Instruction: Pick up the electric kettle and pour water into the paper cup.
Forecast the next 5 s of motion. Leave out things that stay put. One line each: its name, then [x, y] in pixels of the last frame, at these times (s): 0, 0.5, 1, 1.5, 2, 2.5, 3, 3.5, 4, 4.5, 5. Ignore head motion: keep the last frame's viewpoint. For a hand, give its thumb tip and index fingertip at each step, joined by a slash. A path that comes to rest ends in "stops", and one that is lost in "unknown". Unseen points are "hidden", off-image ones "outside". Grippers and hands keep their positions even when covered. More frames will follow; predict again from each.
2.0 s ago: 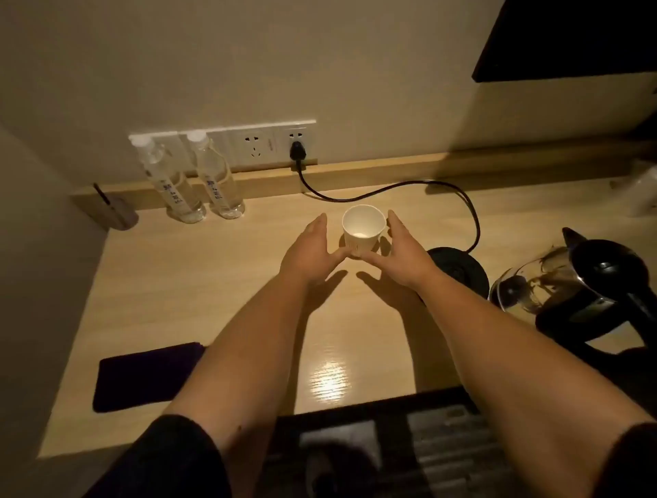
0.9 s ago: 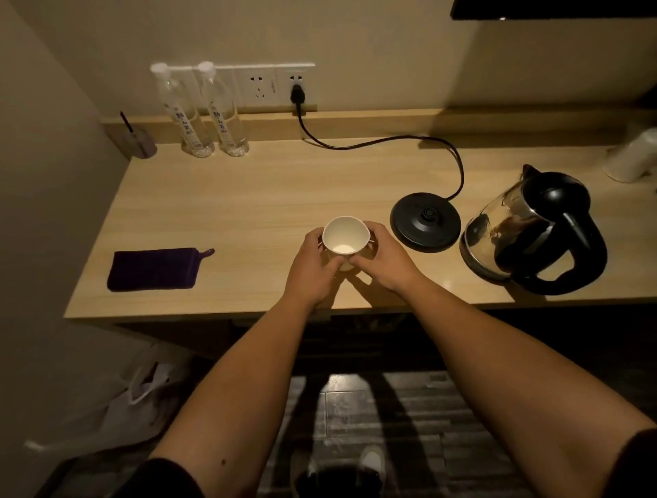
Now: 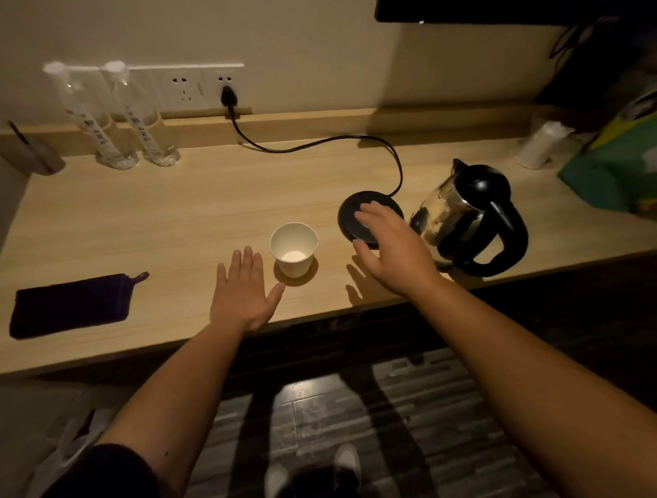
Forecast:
steel electric kettle with black handle: [467, 219] [456, 219] [423, 210] [376, 247] [379, 237] [385, 230] [389, 226] [391, 223] [390, 219] [390, 217] [393, 214]
right hand: [356, 241]/[358, 211] [479, 229]/[502, 227] [463, 215]/[489, 203] [374, 231]/[382, 200] [344, 218]/[345, 188] [337, 209]/[339, 182] [333, 206]/[335, 181] [332, 204]/[332, 179] [326, 202]/[324, 175] [323, 198]/[322, 171] [322, 197]/[320, 167]

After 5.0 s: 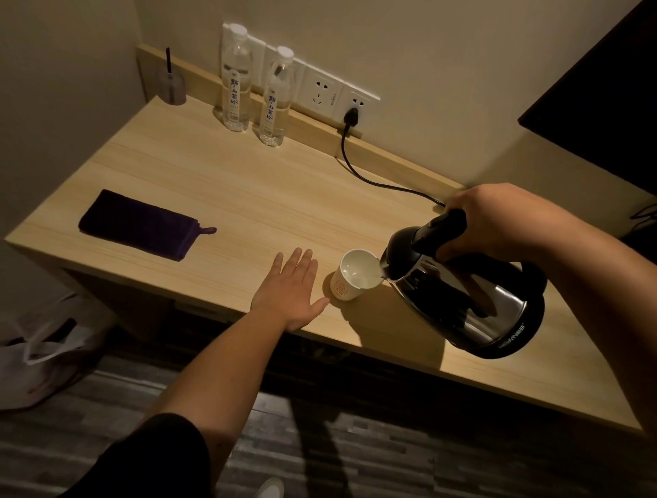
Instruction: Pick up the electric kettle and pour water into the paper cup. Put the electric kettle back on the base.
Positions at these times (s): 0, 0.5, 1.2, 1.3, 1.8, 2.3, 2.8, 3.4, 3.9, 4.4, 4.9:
white paper cup: [356, 274] [356, 274] [356, 274] [356, 274] [356, 274] [356, 274] [356, 274] [355, 204] [348, 160] stops
steel electric kettle with black handle: [464, 290] [465, 289] [456, 307] [476, 310] [511, 324] [503, 321] [499, 326] stops
left hand: [328, 294]/[314, 255] [328, 294]/[314, 255] [329, 295]/[315, 257] [329, 295]/[315, 257] [329, 296]/[313, 257] [328, 296]/[313, 256] [342, 286]/[328, 250] [340, 211]/[349, 188] [339, 169]/[340, 146] [340, 170]/[341, 146] [335, 185]/[328, 160]
right hand: [434, 249]/[441, 222] [434, 249]/[440, 222] [503, 309]/[524, 294] [531, 325]/[553, 315] [560, 344]/[578, 348] [543, 345]/[583, 344] [372, 294]/[388, 271] [354, 220]/[362, 197] [348, 172]/[358, 151] [345, 176]/[357, 158] [358, 195]/[371, 173]

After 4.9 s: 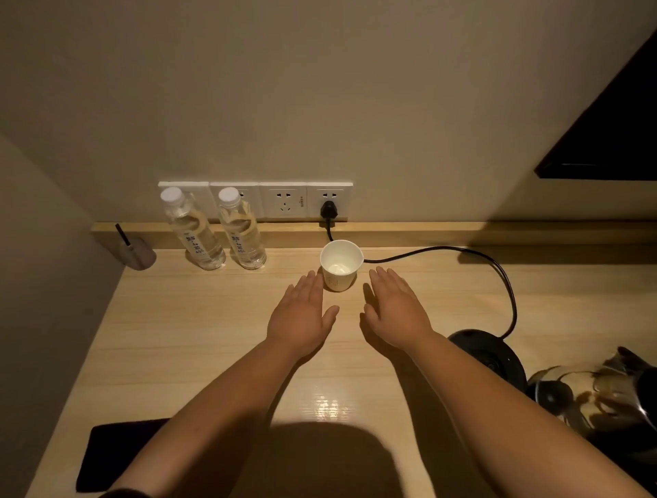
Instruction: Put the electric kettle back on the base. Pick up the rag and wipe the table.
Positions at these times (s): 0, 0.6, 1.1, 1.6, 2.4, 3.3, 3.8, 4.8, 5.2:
steel electric kettle with black handle: [601, 406] [601, 406] [601, 406] [601, 406] [560, 350] [500, 344] [480, 352] stops
left hand: [336, 303]/[318, 271] [376, 411]/[352, 367] [374, 410]/[349, 366] [375, 410]/[349, 365] [374, 410]/[349, 365] [373, 408]/[349, 364] [375, 411]/[348, 364] outside/[23, 473] [35, 480]/outside
right hand: [366, 300]/[371, 267] [420, 404]/[415, 360] [563, 421]/[570, 370] outside outside [580, 401]/[601, 369] [539, 430]/[570, 379] [133, 489]/[150, 428] outside/[112, 441]

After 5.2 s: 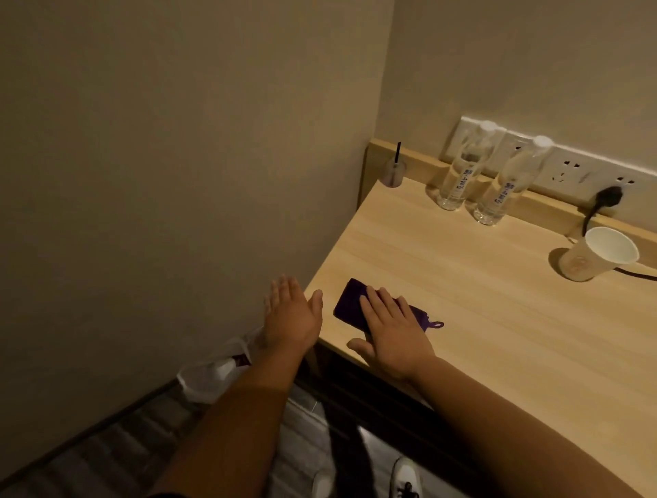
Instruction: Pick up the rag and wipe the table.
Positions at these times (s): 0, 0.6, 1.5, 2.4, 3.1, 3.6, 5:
purple rag: [375, 310] [404, 285] [395, 374] [450, 342] [480, 226] [524, 393] outside
left hand: [317, 290]/[287, 275] [309, 275]/[308, 301] [310, 275]/[304, 299] [309, 277]/[304, 300] [308, 275]/[300, 299] [311, 276]/[295, 297] [391, 314]/[363, 292]
right hand: [351, 337]/[362, 294] [412, 266]/[401, 259] [398, 388]/[382, 365] [446, 362]/[437, 340] [493, 239]/[485, 222] [528, 419]/[515, 386] outside/[623, 495]

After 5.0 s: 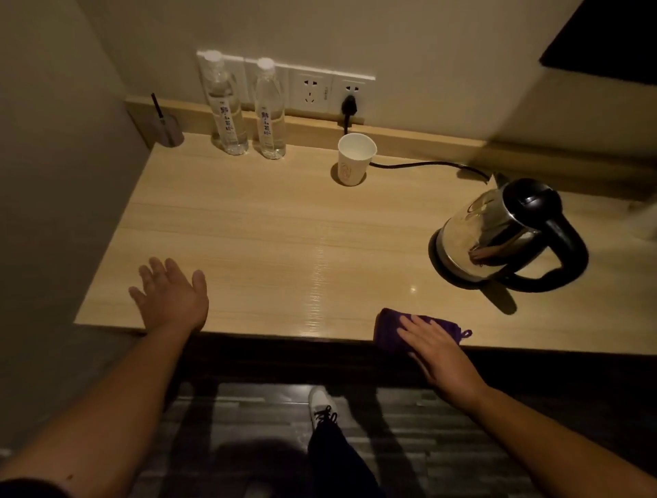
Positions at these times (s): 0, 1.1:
purple rag: [415, 333] [282, 251]
left hand: [195, 272]/[164, 263] [245, 267]/[259, 256]
right hand: [408, 353]/[395, 327] [319, 267]/[310, 255]

